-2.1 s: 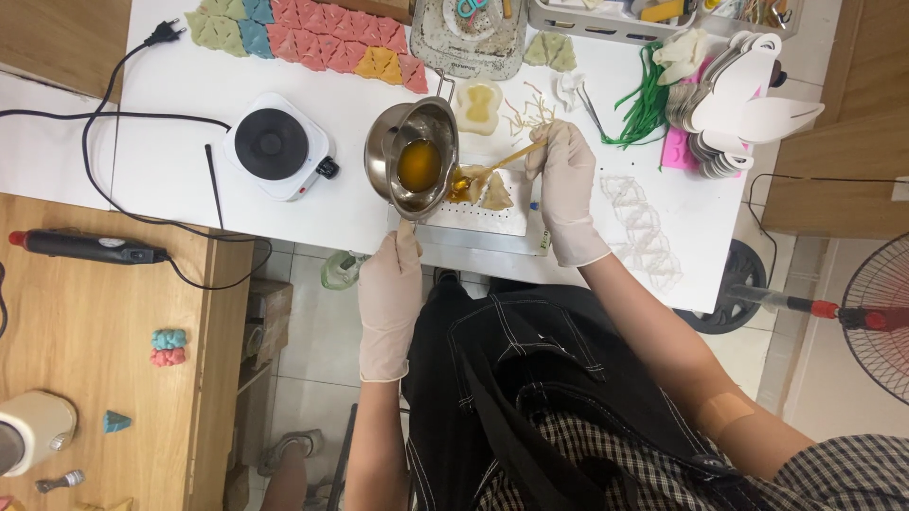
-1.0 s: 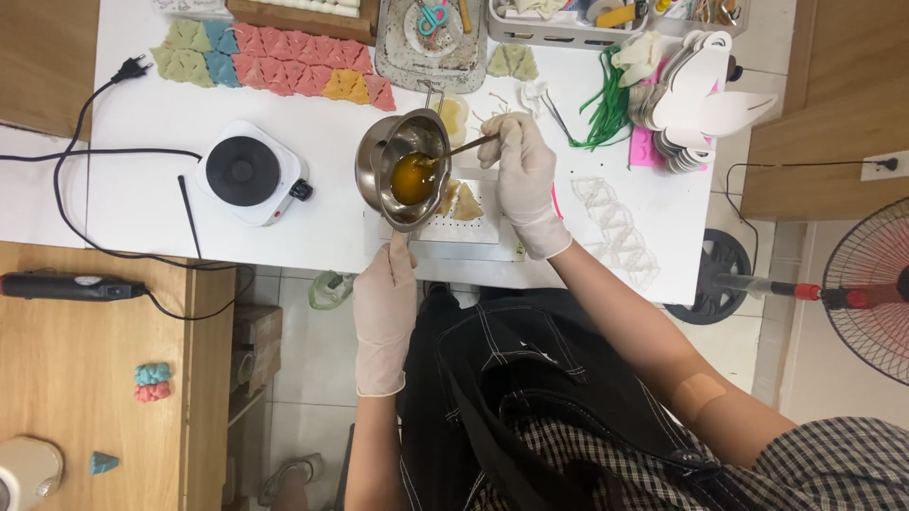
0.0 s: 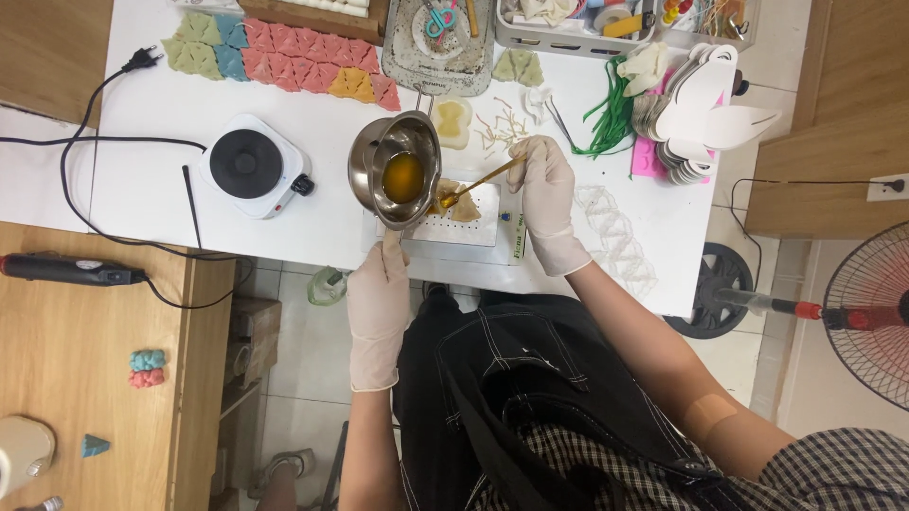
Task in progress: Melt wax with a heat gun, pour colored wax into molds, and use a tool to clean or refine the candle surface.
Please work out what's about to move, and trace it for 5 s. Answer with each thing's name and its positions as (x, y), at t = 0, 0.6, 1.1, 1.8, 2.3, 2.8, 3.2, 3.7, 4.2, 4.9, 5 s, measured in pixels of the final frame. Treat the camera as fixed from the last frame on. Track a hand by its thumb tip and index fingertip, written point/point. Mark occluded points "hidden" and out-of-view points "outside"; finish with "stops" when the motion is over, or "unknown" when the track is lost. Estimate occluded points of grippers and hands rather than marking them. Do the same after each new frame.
long gold spoon: (484, 179) (480, 184) (455, 152) (471, 161) (485, 176) (484, 165) (453, 160) (469, 167) (490, 173) (474, 152) (461, 150)
right hand: (539, 141)/(517, 156) (520, 164)/(507, 172) (508, 127)/(487, 136) (531, 127)/(506, 141) (539, 146)/(520, 158) (544, 143)/(522, 151) (500, 130)/(481, 143) (526, 132)/(502, 146) (547, 142)/(528, 155) (543, 120)/(518, 132) (521, 122)/(498, 134)

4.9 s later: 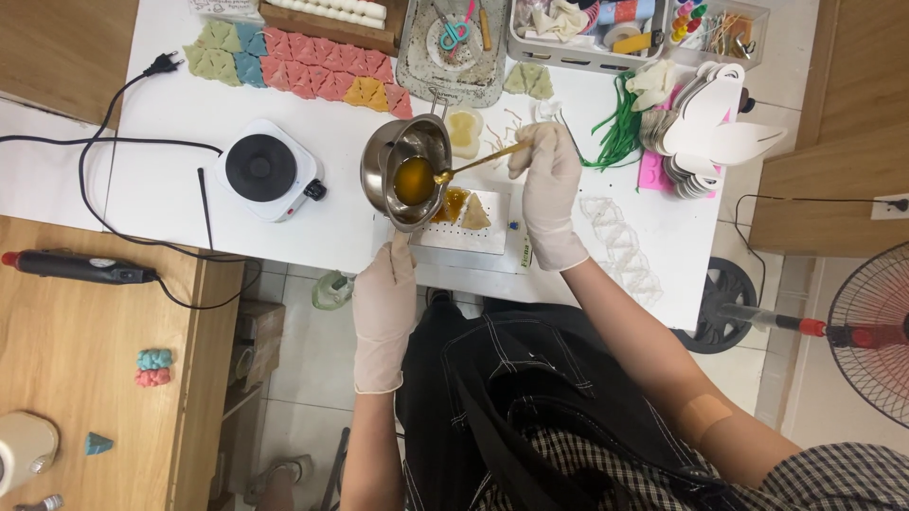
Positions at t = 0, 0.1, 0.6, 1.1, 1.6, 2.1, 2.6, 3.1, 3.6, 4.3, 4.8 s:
stainless steel melting pot: (408, 172) (409, 173) (413, 173) (405, 171) (412, 177) (418, 182) (426, 186) (428, 186) (422, 185) (436, 189) (426, 188)
long gold spoon: (481, 160) (469, 157) (464, 172) (493, 182) (486, 201) (474, 171) (477, 187) (508, 193) (505, 213) (486, 172) (494, 188)
left hand: (399, 242)/(408, 261) (402, 242)/(411, 263) (406, 243)/(412, 260) (399, 243)/(406, 259) (403, 247)/(409, 265) (408, 252)/(417, 272) (418, 256)/(424, 275) (419, 257)/(427, 275) (415, 255)/(421, 273) (427, 260)/(429, 277) (419, 257)/(425, 275)
right hand: (549, 130)/(524, 142) (528, 132)/(505, 143) (520, 135)/(497, 150) (550, 146)/(527, 160) (521, 186)/(512, 192) (522, 153)/(502, 159) (535, 153)/(512, 165) (569, 158)/(545, 173) (550, 198)/(542, 204) (534, 145)/(514, 156) (553, 147)/(529, 164)

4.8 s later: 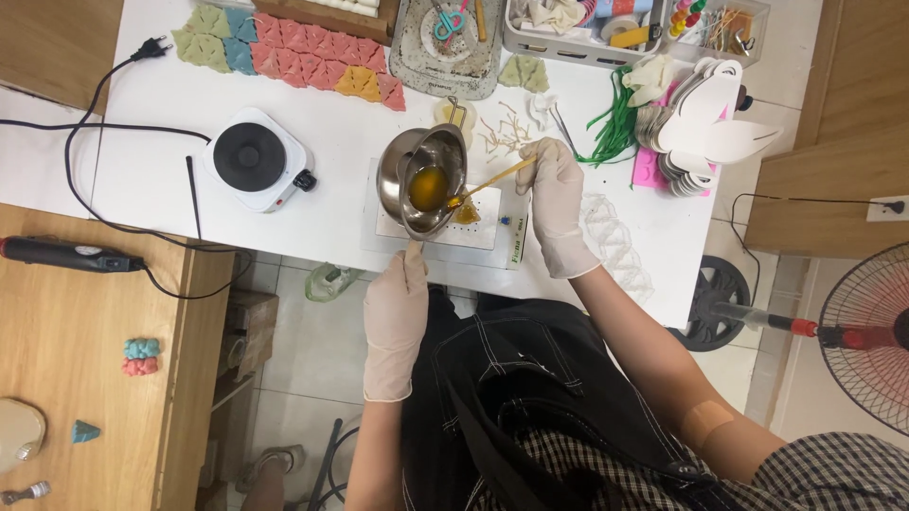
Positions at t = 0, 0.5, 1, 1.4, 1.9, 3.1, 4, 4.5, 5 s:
long gold spoon: (491, 182) (506, 199) (516, 171) (479, 176) (489, 183) (484, 166) (504, 187) (503, 198) (498, 171)
right hand: (551, 141)/(526, 158) (555, 177)/(540, 186) (584, 143)/(562, 152) (530, 148)/(508, 160) (551, 148)/(525, 161) (540, 150)/(520, 155) (568, 151)/(542, 166) (554, 173)/(536, 184) (566, 149)/(543, 156)

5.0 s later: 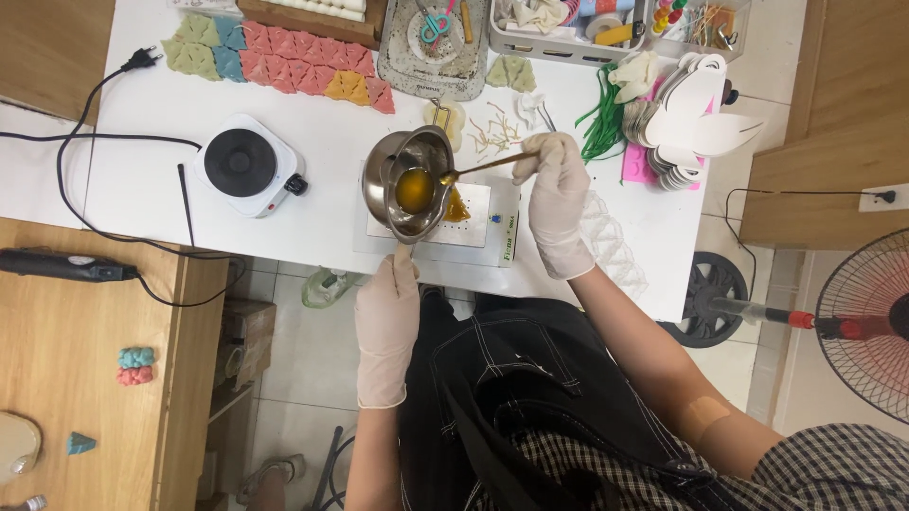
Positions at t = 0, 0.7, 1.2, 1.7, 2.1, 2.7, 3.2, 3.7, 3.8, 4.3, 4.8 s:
long gold spoon: (489, 165) (477, 181) (500, 191) (501, 189) (471, 162) (467, 183) (493, 196) (490, 195) (483, 179) (459, 178) (476, 187)
left hand: (403, 255)/(410, 272) (406, 253)/(415, 272) (399, 254)/(409, 271) (398, 254)/(408, 277) (404, 257)/(411, 274) (392, 252)/(401, 270) (388, 250)/(396, 269) (385, 251)/(394, 271) (386, 252)/(394, 273) (395, 252)/(402, 271) (398, 255)/(404, 261)
right hand: (556, 142)/(533, 149) (536, 145)/(513, 160) (552, 162)/(533, 174) (551, 166)/(534, 174) (525, 145)/(505, 151) (527, 151)/(503, 164) (545, 173)/(526, 183) (546, 176)/(528, 184) (545, 158)/(524, 166) (507, 152)/(486, 162) (536, 156)/(512, 168)

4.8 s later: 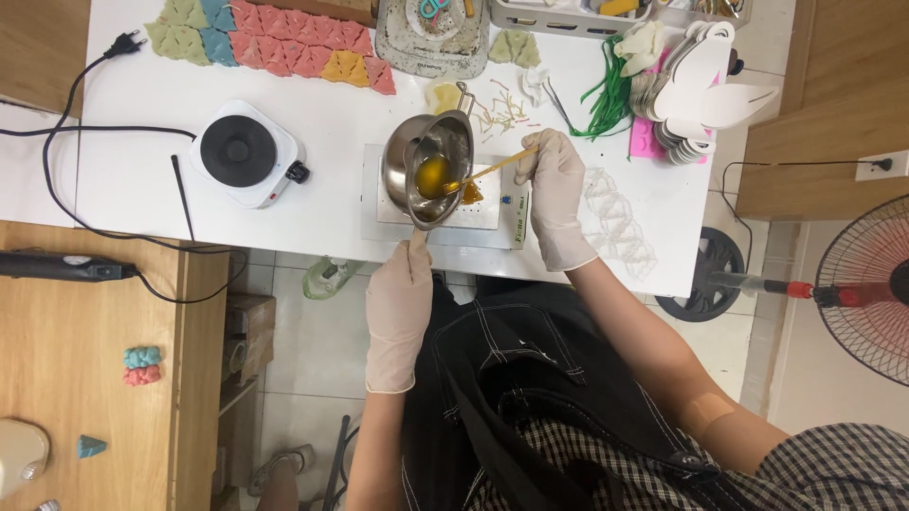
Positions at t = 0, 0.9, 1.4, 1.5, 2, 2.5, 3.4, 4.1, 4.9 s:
stainless steel melting pot: (428, 168) (411, 167) (410, 167) (411, 168) (400, 169) (392, 171) stops
long gold spoon: (491, 168) (504, 193) (470, 149) (467, 156) (461, 156) (478, 145) (484, 150) (455, 156) (482, 163)
right hand: (554, 133)/(529, 147) (542, 181)/(535, 187) (518, 129)/(499, 136) (511, 132)/(492, 140) (516, 111)/(494, 129) (535, 100)/(512, 117) (535, 122)/(517, 130) (509, 116)/(486, 133) (527, 139)/(514, 149)

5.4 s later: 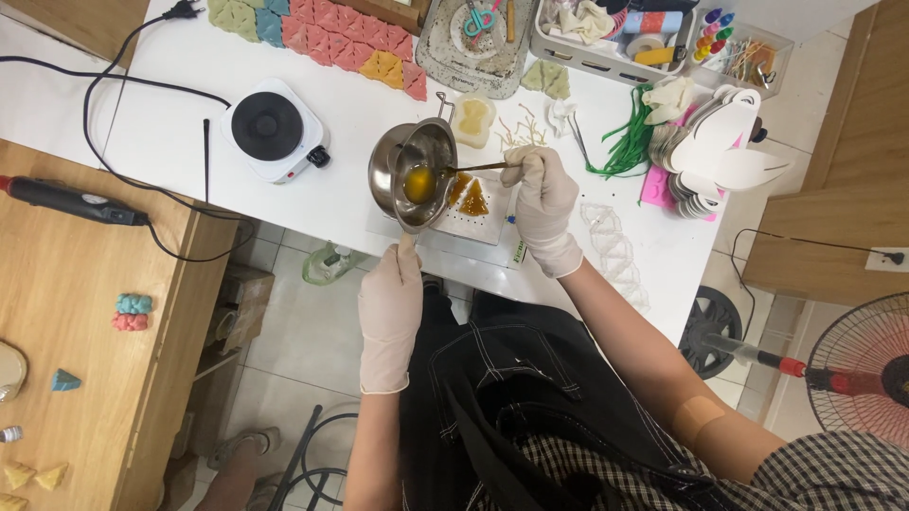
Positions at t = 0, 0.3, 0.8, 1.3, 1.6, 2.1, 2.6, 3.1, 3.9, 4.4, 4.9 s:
stainless steel melting pot: (413, 173) (422, 173) (414, 173) (402, 170) (400, 169) (420, 173) (420, 173) (404, 171) (393, 169) (408, 170) (392, 170)
long gold spoon: (481, 168) (471, 178) (496, 172) (502, 180) (490, 191) (485, 150) (468, 178) (491, 171) (478, 176) (455, 171) (486, 171)
right hand: (531, 154)/(516, 159) (517, 155)/(496, 163) (559, 146)/(534, 155) (561, 159)/(539, 168) (533, 181)/(523, 187) (540, 141)/(522, 144) (521, 154)/(499, 164) (551, 145)/(525, 154) (526, 161)/(512, 165) (509, 139)/(488, 150) (546, 141)/(522, 152)

